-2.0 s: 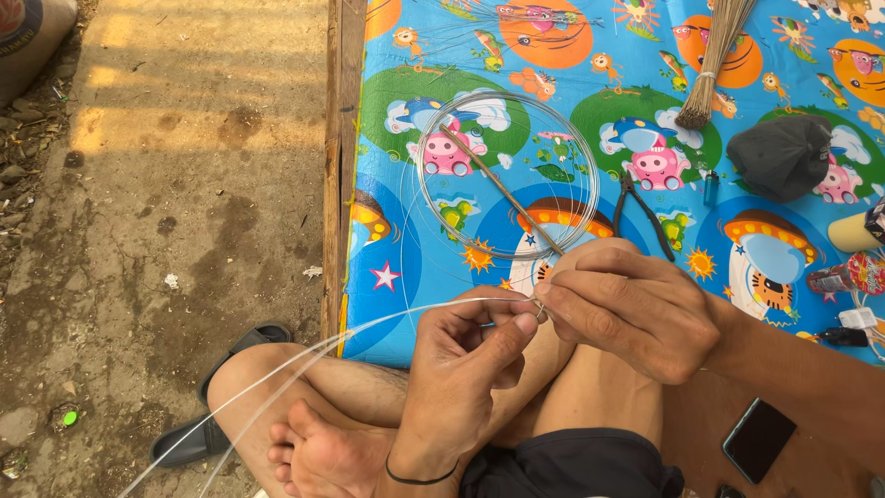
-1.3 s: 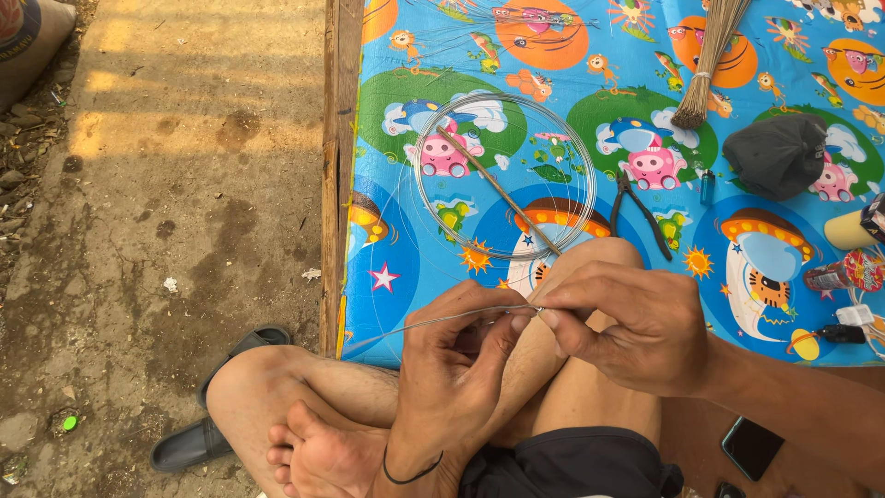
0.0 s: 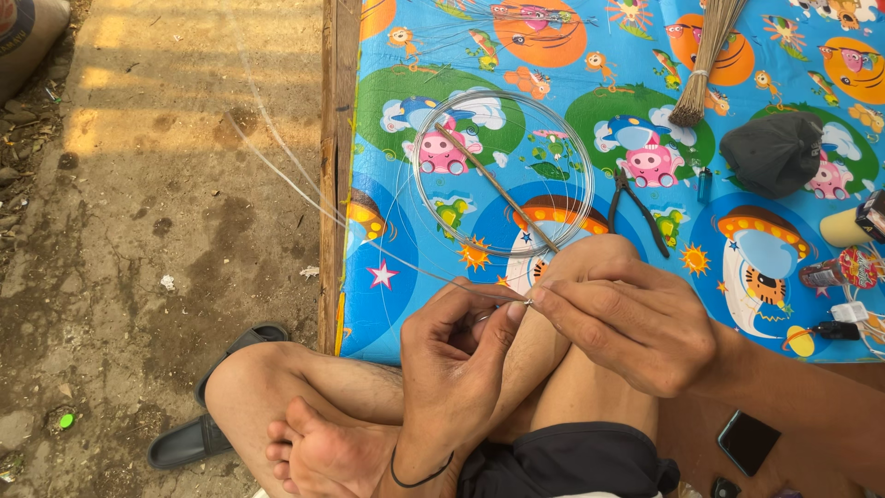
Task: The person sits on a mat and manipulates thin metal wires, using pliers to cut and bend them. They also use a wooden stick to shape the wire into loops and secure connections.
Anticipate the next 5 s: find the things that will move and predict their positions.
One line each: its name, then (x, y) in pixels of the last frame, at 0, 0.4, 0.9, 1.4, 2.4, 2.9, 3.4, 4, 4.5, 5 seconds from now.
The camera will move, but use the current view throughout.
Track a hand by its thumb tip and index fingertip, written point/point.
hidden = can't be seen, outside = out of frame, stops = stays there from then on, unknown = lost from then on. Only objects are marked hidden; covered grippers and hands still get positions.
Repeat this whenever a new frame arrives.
thin wire with looped end: (394, 257) (388, 256) (411, 237) (397, 243) (381, 304) (384, 303) (376, 310) (385, 259) (361, 287) (357, 304)
left hand: (520, 306)/(518, 307) (528, 308)/(528, 302) (501, 293)/(505, 292) (503, 291)/(499, 279) (513, 308)/(498, 314) (508, 297)/(508, 284) (505, 298)/(507, 283) (492, 286)/(491, 285) (490, 293)/(494, 293) (492, 283)/(491, 278)
right hand: (550, 313)/(547, 291) (546, 307)/(552, 288) (525, 294)/(529, 280) (522, 287)/(534, 273) (531, 302)/(540, 294) (524, 284)/(529, 279) (521, 284)/(524, 281) (513, 299)/(516, 275) (530, 295)/(517, 274) (518, 284)/(512, 271)

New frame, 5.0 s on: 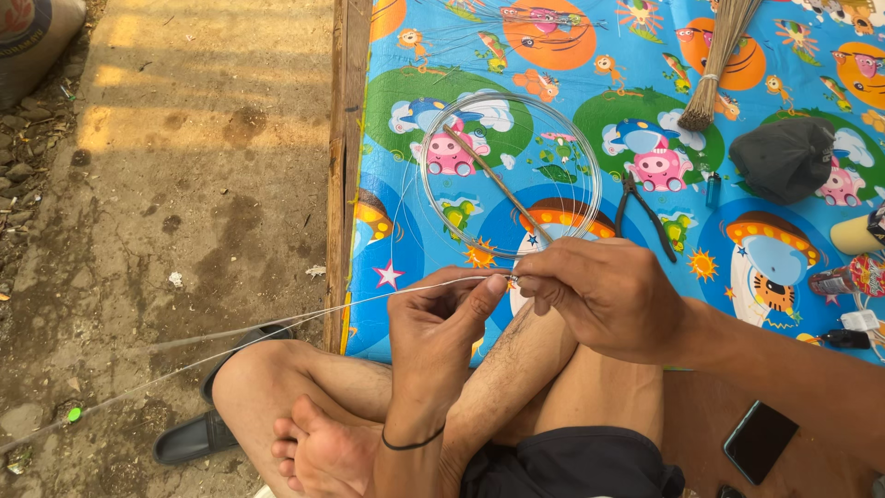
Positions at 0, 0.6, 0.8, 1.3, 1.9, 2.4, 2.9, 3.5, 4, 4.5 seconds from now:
thin wire with looped end: (366, 300) (363, 316) (356, 310) (379, 282) (402, 253) (406, 295) (396, 273) (390, 274) (358, 265) (353, 275)
left hand: (500, 283)/(500, 278) (511, 306)/(518, 309) (515, 315)/(516, 310) (521, 304)/(519, 294) (523, 306)/(522, 299) (513, 300)/(514, 288) (509, 286)/(509, 277) (507, 287)/(502, 275) (493, 286)/(494, 290) (498, 294)/(493, 300)
right hand: (527, 284)/(521, 272) (548, 285)/(546, 281) (543, 294)/(548, 289) (541, 287)/(544, 320) (542, 311)/(556, 289) (546, 277)/(532, 270) (535, 277)/(521, 259) (512, 284)/(501, 300) (523, 291)/(511, 268) (538, 292)/(519, 273)

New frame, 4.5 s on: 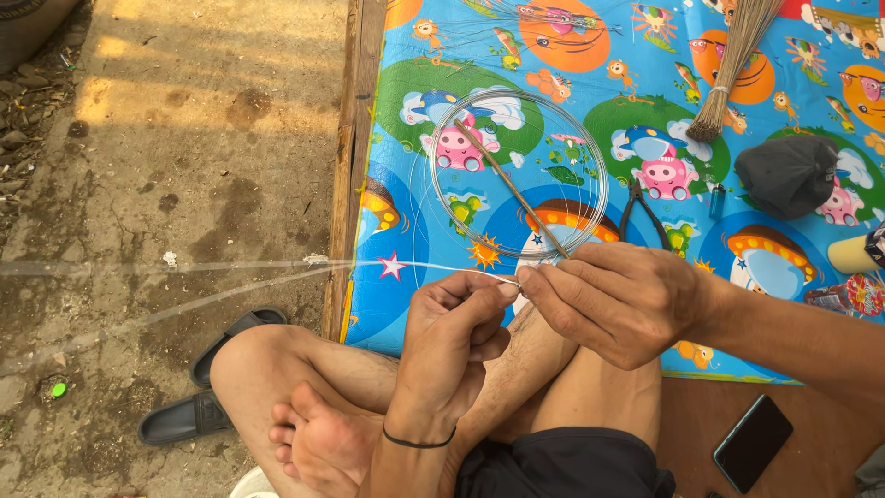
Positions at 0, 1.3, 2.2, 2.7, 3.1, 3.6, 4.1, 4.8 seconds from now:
thin wire with looped end: (359, 263) (345, 250) (356, 305) (363, 295) (367, 260) (389, 240) (410, 318) (467, 382)
left hand: (504, 290)/(499, 296) (514, 269)/(512, 260) (501, 279)/(488, 290) (511, 283)/(487, 301) (508, 263)/(498, 279) (505, 263)/(503, 268) (504, 270)/(503, 269) (511, 305)/(495, 317)
right hand: (546, 289)/(530, 268) (525, 261)/(531, 259) (520, 275)/(514, 291) (528, 275)/(525, 294) (518, 257)/(513, 276) (526, 266)/(534, 251) (543, 277)/(533, 253) (557, 275)/(546, 280)

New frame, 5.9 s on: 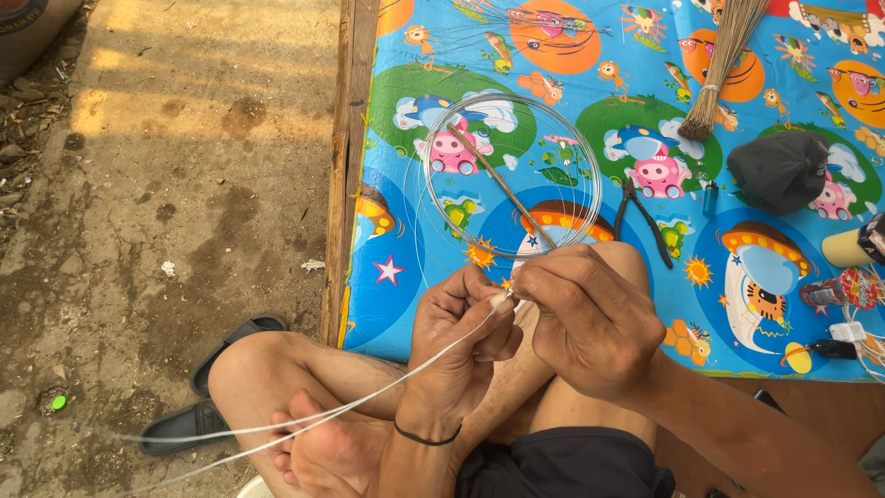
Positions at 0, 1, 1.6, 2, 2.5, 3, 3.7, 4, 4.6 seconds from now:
thin wire with looped end: (387, 387) (448, 239) (496, 209) (522, 234) (465, 189) (417, 199) (388, 250) (381, 255) (388, 258)
left hand: (500, 298)/(486, 312) (495, 280)/(493, 269) (504, 249)/(515, 227) (491, 242)/(515, 217) (455, 201)/(457, 195) (396, 220)/(398, 205) (410, 259)/(393, 234) (405, 262)/(378, 245) (402, 266)/(393, 260)
right hand: (543, 283)/(529, 271) (520, 258)/(527, 253) (525, 245)/(522, 233) (545, 236)/(545, 224) (520, 201)/(519, 165) (453, 269)/(472, 207) (415, 284)/(387, 271) (426, 287)/(397, 274) (429, 276)/(415, 273)

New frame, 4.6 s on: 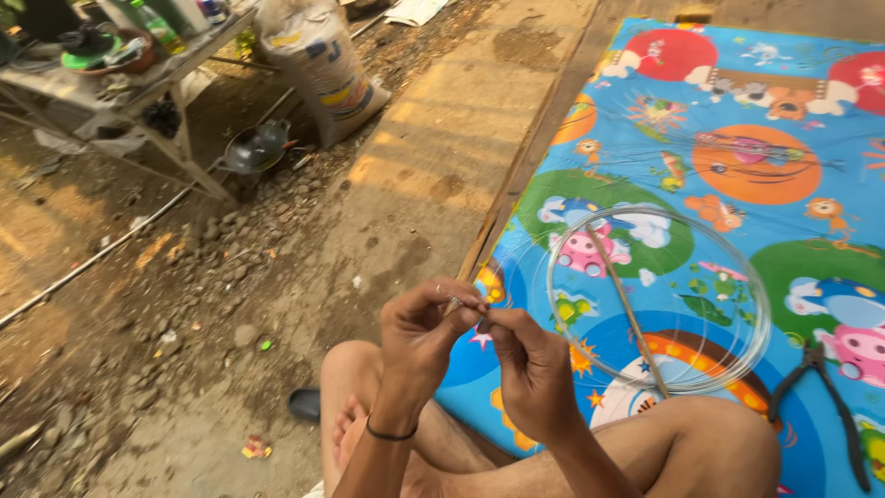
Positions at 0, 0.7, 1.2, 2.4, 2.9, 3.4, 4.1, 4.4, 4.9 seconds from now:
thin wire with looped end: (467, 306) (480, 255) (444, 265) (411, 250) (447, 210) (454, 196) (522, 230) (520, 222) (498, 221)
black pliers: (817, 387) (817, 387) (817, 387) (817, 387) (817, 387) (817, 387) (845, 391) (846, 390) (533, 309)
left hand: (477, 315)/(471, 308) (463, 232)/(455, 239) (390, 229)/(389, 236) (343, 207)/(351, 206) (547, 294)/(545, 290) (537, 285)/(533, 285) (512, 276)/(513, 275) (503, 264)/(502, 264) (493, 266)/(495, 265)
right hand: (494, 329)/(486, 324) (509, 281)/(507, 280) (501, 299)/(499, 291) (557, 314)/(550, 315) (548, 302)/(544, 307) (622, 309)/(636, 288) (799, 412)/outside (845, 403)/(825, 401) (544, 338)/(559, 323)

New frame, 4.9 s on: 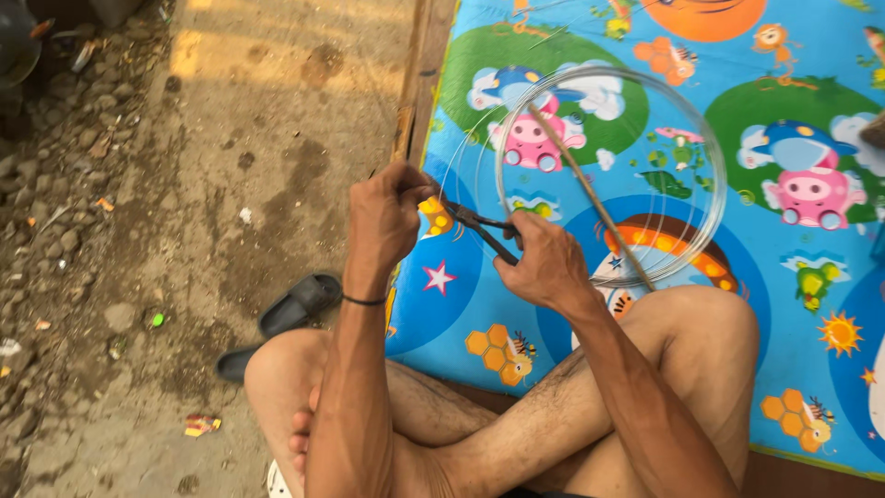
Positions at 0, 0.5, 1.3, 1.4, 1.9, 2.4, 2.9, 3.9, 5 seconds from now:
thin wire with looped end: (415, 118) (402, 108) (414, 119) (415, 119) (419, 124) (510, 140) (574, 155) (666, 410) (609, 444)
black pliers: (480, 225) (471, 233) (469, 233) (469, 233) (489, 229) (646, 238) stops
left hand: (422, 184)/(424, 183) (423, 196)/(428, 195) (424, 200)/(433, 200) (424, 200)/(433, 199) (429, 202)/(433, 201) (472, 247)/(481, 245) (492, 276)/(491, 262) (625, 448)/(637, 432) (581, 452)/(585, 461)
right hand: (498, 256)/(512, 234) (498, 263)/(511, 241) (495, 263)/(508, 245) (495, 263)/(508, 245) (510, 257)/(522, 244) (531, 186)/(560, 146) (593, 163)/(568, 156) (684, 398)/(688, 361) (633, 460)/(659, 438)

